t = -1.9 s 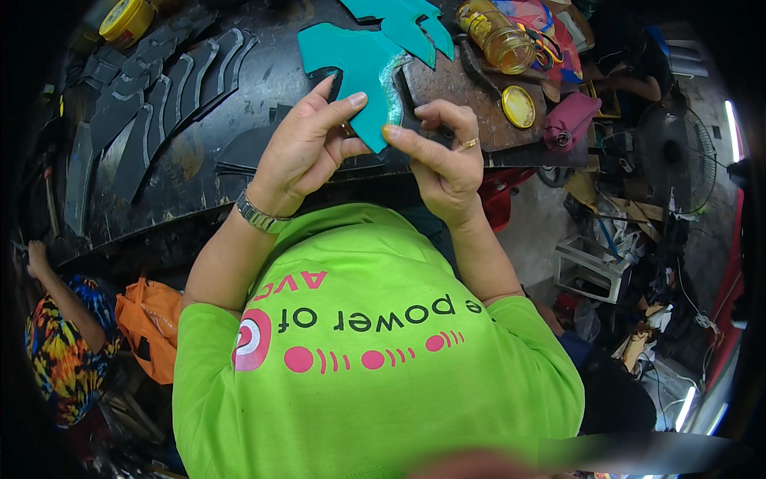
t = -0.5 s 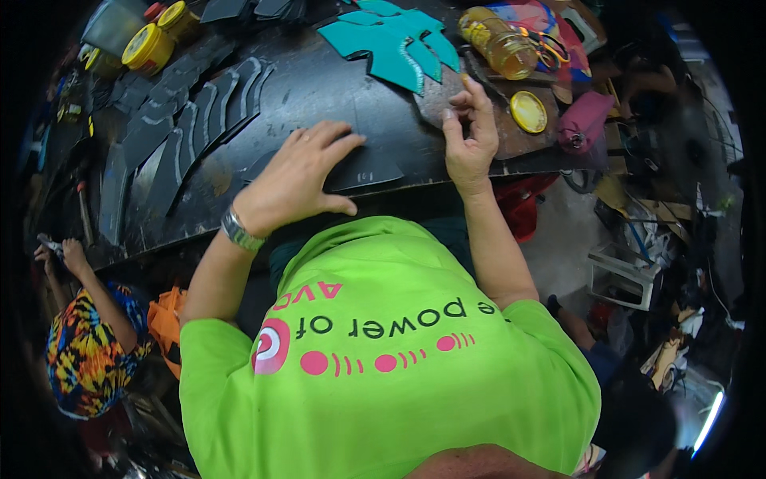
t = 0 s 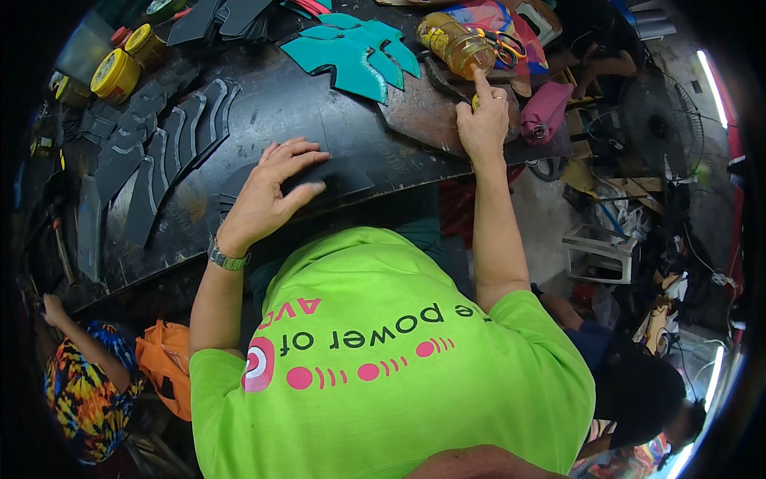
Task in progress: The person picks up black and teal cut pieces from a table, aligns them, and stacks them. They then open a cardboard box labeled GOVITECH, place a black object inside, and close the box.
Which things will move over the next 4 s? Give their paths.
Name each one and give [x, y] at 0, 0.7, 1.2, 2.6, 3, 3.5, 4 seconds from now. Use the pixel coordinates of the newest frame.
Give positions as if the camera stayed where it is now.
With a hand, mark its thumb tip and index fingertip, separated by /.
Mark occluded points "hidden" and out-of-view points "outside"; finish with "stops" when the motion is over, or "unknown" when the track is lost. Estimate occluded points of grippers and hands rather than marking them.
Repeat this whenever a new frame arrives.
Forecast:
teal and black cut piece: [329, 177] [345, 183] [342, 192] [357, 140] [346, 133] [341, 124] [328, 125]
left hand: [316, 188]/[321, 155] [348, 158]/[347, 114] [346, 159]/[348, 114] [364, 170]/[370, 147] [351, 157]/[360, 138] [352, 146]/[357, 124] [340, 142]/[351, 121]
right hand: [467, 104]/[476, 71] [406, 145]/[379, 110] [391, 152]/[365, 115] [396, 140]/[422, 84] [473, 101]/[471, 76] [409, 148]/[395, 103] [386, 157]/[366, 110]

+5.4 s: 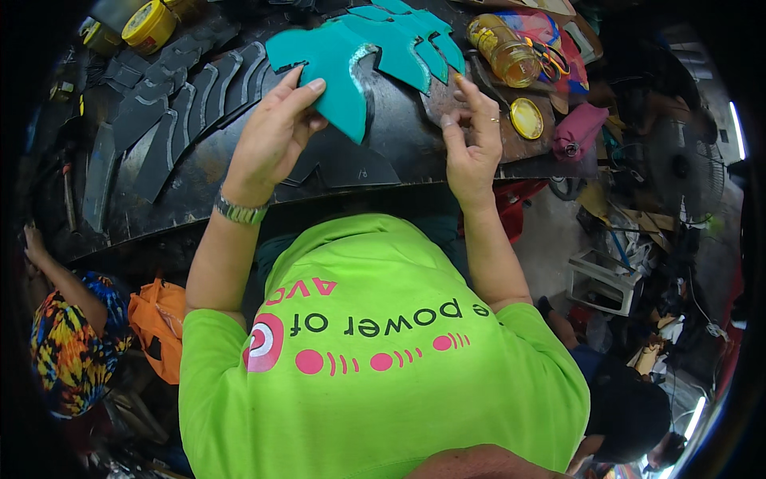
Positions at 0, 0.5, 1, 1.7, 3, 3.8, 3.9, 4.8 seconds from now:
teal and black cut piece: [329, 69] [363, 48] [372, 45] stops
teal and black cut piece: [341, 162] [341, 162] [341, 162] [318, 89] [393, 165] [381, 126] [372, 122] [381, 116]
left hand: [322, 84]/[337, 69] [369, 63]/[369, 65] [341, 149]/[338, 107] [311, 112]/[323, 82] [394, 142]/[397, 96] [365, 113]/[387, 86] [359, 101]/[370, 75] [393, 152]/[400, 131]
right hand: [448, 122]/[458, 80] [449, 114]/[466, 77] [448, 113]/[469, 75] [516, 111]/[524, 79] [442, 136]/[429, 106] [433, 156]/[443, 139] [434, 155]/[480, 102] [515, 108]/[512, 80]

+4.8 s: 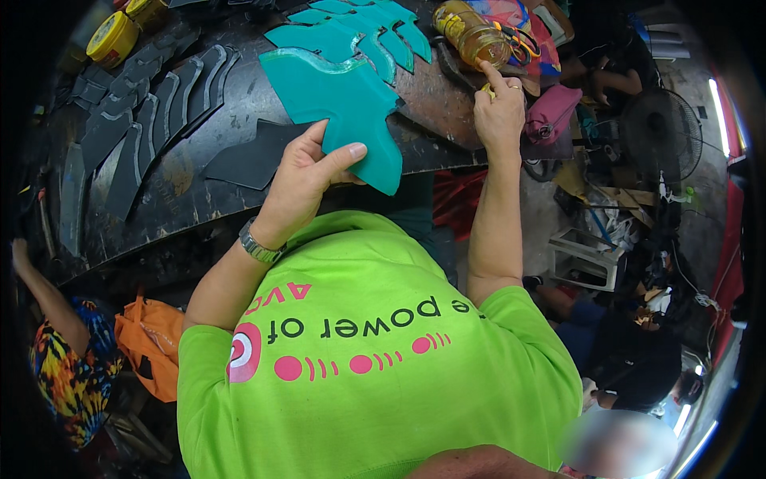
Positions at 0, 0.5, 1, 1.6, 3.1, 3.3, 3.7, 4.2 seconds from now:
teal and black cut piece: [345, 110] [348, 102] [349, 100] [342, 92] [312, 68] stops
teal and black cut piece: [251, 158] [251, 158] [251, 158] [251, 158] [251, 158] [323, 163] [329, 137] [365, 168]
left hand: [359, 146]/[365, 124] [357, 131]/[366, 109] [348, 125]/[361, 99] [340, 112]/[354, 92] [306, 200]/[315, 138] [301, 187]/[311, 144] [313, 124]/[317, 99] [368, 143]/[366, 101]
right hand: [484, 93]/[481, 65] [415, 120]/[400, 90] [396, 131]/[379, 109] [398, 152]/[365, 161] [456, 96]/[463, 70] [484, 95]/[492, 70] [477, 95]/[479, 62] [423, 124]/[401, 85]

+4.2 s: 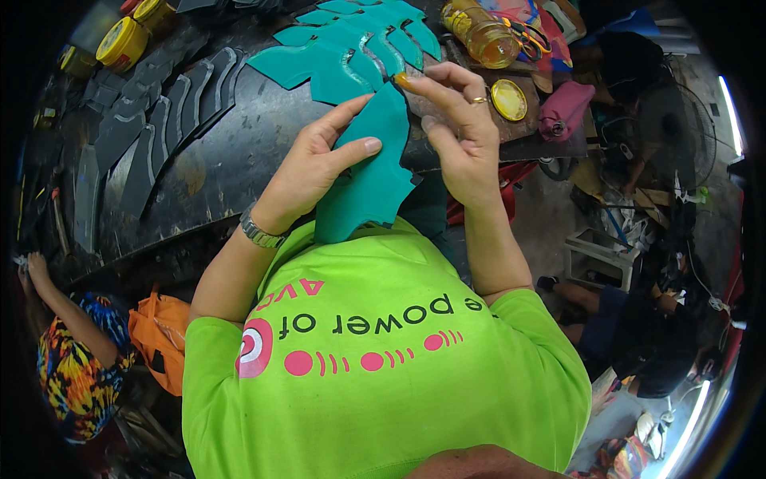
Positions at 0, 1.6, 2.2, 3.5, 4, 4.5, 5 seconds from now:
teal and black cut piece: [371, 168] [340, 126] [337, 107] [343, 111] [348, 108] [338, 98] [315, 107]
left hand: [378, 142]/[377, 100] [314, 92]/[320, 67] [342, 135]/[354, 121] [344, 122]/[365, 109] [339, 115]/[362, 106] [333, 109]/[352, 100] [316, 124]/[327, 114]
right hand: [434, 123]/[410, 84] [401, 158]/[458, 81] [493, 89]/[495, 64] [398, 133]/[377, 98] [397, 154]/[378, 144] [400, 184]/[370, 192] [432, 113]/[437, 71]

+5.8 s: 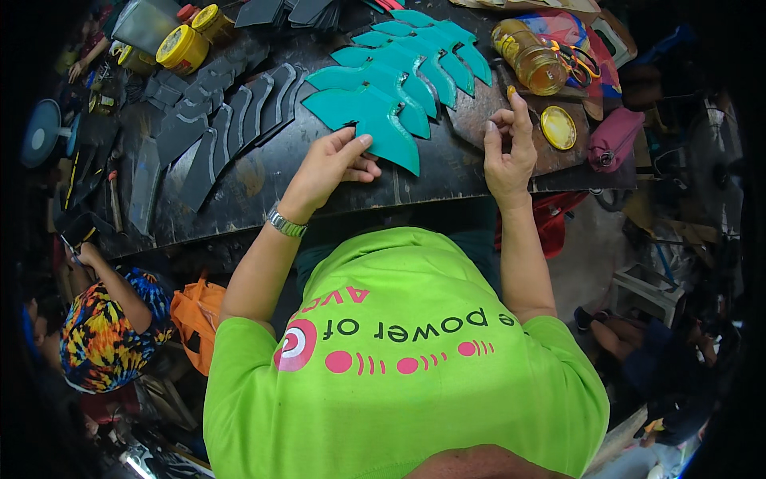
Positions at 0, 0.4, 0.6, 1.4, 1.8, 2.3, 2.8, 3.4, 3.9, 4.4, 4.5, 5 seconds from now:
teal and black cut piece: [369, 119] [368, 117] [369, 119] [396, 142] stops
glass glue jar: [530, 57] [530, 57] [530, 57] [530, 57] [530, 57] [530, 57] [526, 54] [536, 58] [535, 48] [534, 45] [533, 45] [524, 43]
yellow jar lid: [558, 127] [558, 127] [558, 127] [566, 127] [554, 114] [552, 92] [551, 82] [561, 71] [562, 48] [559, 44] [559, 42] [539, 29]
left hand: [367, 137]/[374, 143] [361, 138]/[357, 161] [360, 143]/[347, 164] [409, 153]/[409, 144] [438, 167]/[436, 156] [404, 162]/[406, 154] [469, 94]/[492, 68] [517, 74]/[540, 35] [521, 76]/[538, 33] [518, 76]/[541, 36] [518, 75]/[536, 35] [526, 71]/[528, 36]
right hand: [490, 128]/[511, 91] [488, 129]/[509, 91] [485, 129]/[510, 92] [551, 133]/[597, 105] [541, 124]/[583, 88] [524, 98]/[585, 68] [523, 84]/[586, 64] [536, 80]/[587, 55] [545, 67]/[558, 10] [551, 69]/[540, 4] [552, 68]/[537, 3] [518, 27]/outside

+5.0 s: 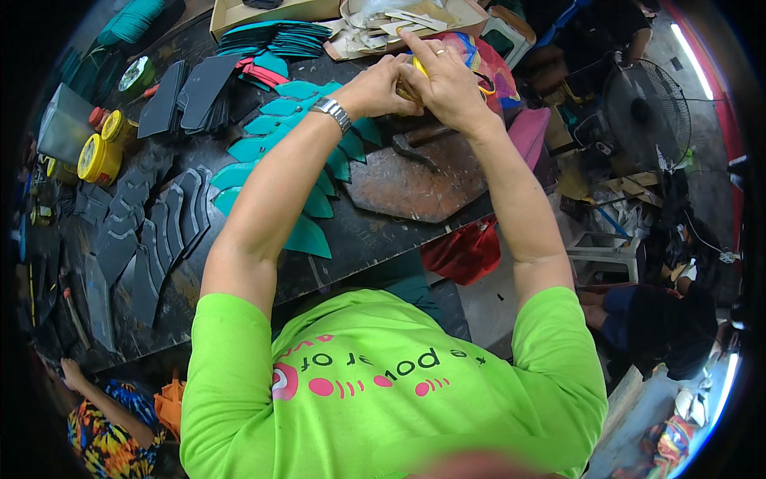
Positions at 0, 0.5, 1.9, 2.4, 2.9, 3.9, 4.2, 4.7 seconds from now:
yellow jar lid: [421, 68] [413, 56] stops
brown paper bag with scraps: [401, 22] [401, 22] [401, 22] [401, 22] [401, 5] [407, 6] stops
left hand: [419, 110]/[416, 71] [415, 104]/[405, 56] [407, 108]/[388, 52] [232, 247]/[224, 228] [212, 279]/[209, 272] [214, 289]/[218, 285] stops
right hand: [400, 72]/[402, 33] [416, 40]/[426, 30] [451, 42]/[462, 14] [423, 38]/[412, 29] [444, 27]/[436, 18] [385, 6]/outside [354, 15]/outside outside

